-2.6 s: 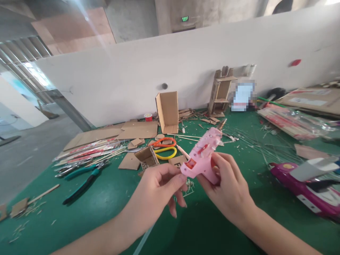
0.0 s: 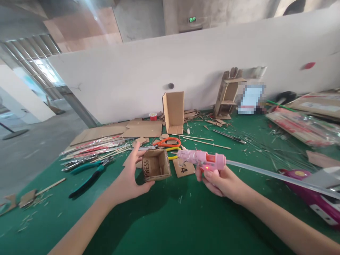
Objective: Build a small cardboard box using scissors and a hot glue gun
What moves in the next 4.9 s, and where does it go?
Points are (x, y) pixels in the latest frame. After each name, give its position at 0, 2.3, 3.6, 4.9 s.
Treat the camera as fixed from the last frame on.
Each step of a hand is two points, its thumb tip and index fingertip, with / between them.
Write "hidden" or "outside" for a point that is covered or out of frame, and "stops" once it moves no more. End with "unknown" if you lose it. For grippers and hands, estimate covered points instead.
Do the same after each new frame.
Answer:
pink hot glue gun: (202, 159) hidden (196, 185) (193, 190)
long translucent glue stick: (282, 177) hidden (259, 212) (257, 214)
left hand: (153, 177)/(139, 142) (149, 181)/(149, 153) (150, 174)/(140, 152) (150, 173)/(140, 151)

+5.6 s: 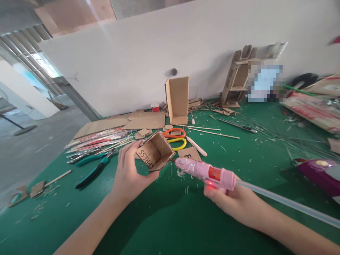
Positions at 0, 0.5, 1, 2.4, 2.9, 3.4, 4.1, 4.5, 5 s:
pink hot glue gun: (206, 173) (206, 166) (204, 184) (205, 174) (207, 165) (215, 169) (208, 174) (207, 168) (209, 161)
long translucent glue stick: (288, 203) (288, 198) (289, 215) (288, 204) (289, 197) (296, 204) (294, 212) (291, 205) (289, 197)
small open cardboard box: (156, 152) (154, 152) (157, 151) (156, 152) (155, 152) (168, 165) stops
left hand: (153, 165)/(141, 141) (151, 165)/(139, 141) (154, 165)/(143, 141) (152, 166)/(142, 142) (152, 166)/(141, 142) (157, 179)/(156, 149) (159, 177)/(159, 149) (158, 178)/(158, 150) (157, 179)/(156, 150)
right hand: (202, 188)/(209, 194) (202, 178)/(212, 195) (198, 201)/(206, 206) (201, 188)/(210, 198) (200, 178)/(211, 191) (206, 183)/(200, 178) (198, 191)/(203, 195) (200, 184)/(205, 193) (200, 175)/(206, 186)

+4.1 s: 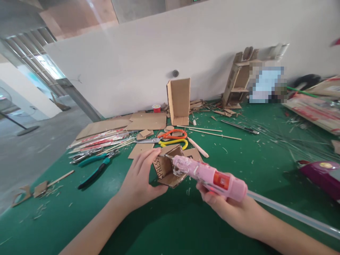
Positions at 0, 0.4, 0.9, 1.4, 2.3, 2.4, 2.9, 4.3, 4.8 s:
pink hot glue gun: (209, 176) (209, 170) (210, 163) (216, 163) (212, 175) (212, 173) (209, 173) hidden (215, 151)
long translucent glue stick: (295, 215) (293, 208) (290, 200) (298, 205) (247, 210) (244, 206) (237, 204) hidden (312, 198)
small open cardboard box: (169, 166) (169, 166) (169, 166) (164, 159) (160, 160) (160, 160) (160, 160) (160, 160) (157, 158)
left hand: (160, 178)/(160, 150) (159, 179)/(160, 152) (159, 180)/(158, 152) (162, 178)/(149, 143) (239, 224)/(277, 242) (241, 224)/(271, 236) (243, 220)/(249, 215) (202, 189)/(220, 171) (149, 156)/(147, 156)
right hand: (199, 192)/(205, 196) (201, 185)/(206, 195) (202, 177)/(207, 188) (205, 176)/(203, 183) (202, 183)/(205, 182) (202, 185)/(207, 184) (203, 183)/(202, 178) unknown

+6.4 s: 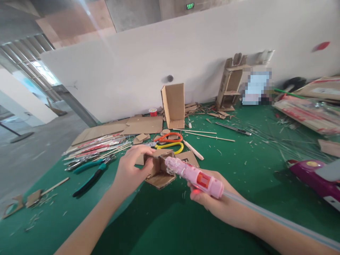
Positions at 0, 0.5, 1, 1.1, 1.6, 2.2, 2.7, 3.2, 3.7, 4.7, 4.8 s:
pink hot glue gun: (194, 176) (195, 175) (196, 168) (196, 166) (197, 164) (198, 172) (199, 178) (203, 174) (193, 178) (193, 176) (196, 176)
long translucent glue stick: (283, 222) (281, 218) (281, 209) (280, 207) (279, 205) (279, 207) (275, 199) (275, 188) (268, 215) (271, 213) (273, 214)
right hand: (187, 193)/(197, 194) (187, 190)/(198, 192) (190, 183)/(202, 188) (190, 180)/(202, 187) (191, 177)/(198, 185) (196, 186)/(201, 192) (197, 191)/(202, 196) (199, 187)/(210, 197) (184, 194)/(194, 198) (187, 190)/(199, 197) (187, 190)/(199, 197)

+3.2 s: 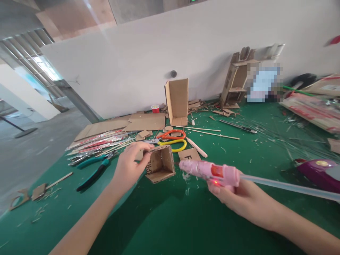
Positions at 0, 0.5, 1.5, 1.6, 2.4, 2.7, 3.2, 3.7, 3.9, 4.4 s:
pink hot glue gun: (210, 171) (200, 175) (200, 173) (203, 173) (206, 167) (207, 164) (206, 164) stops
long translucent glue stick: (291, 187) (284, 215) (287, 213) (289, 214) (292, 208) (293, 205) (292, 206) (290, 206) (291, 208) (289, 209)
right hand: (207, 184)/(217, 195) (191, 191)/(201, 195) (193, 187)/(206, 195) (194, 187)/(206, 195) (199, 179)/(212, 188) (201, 176)/(212, 187) (201, 177)/(206, 184) (201, 176)/(206, 184) (200, 178)/(201, 181) (201, 176)/(207, 184)

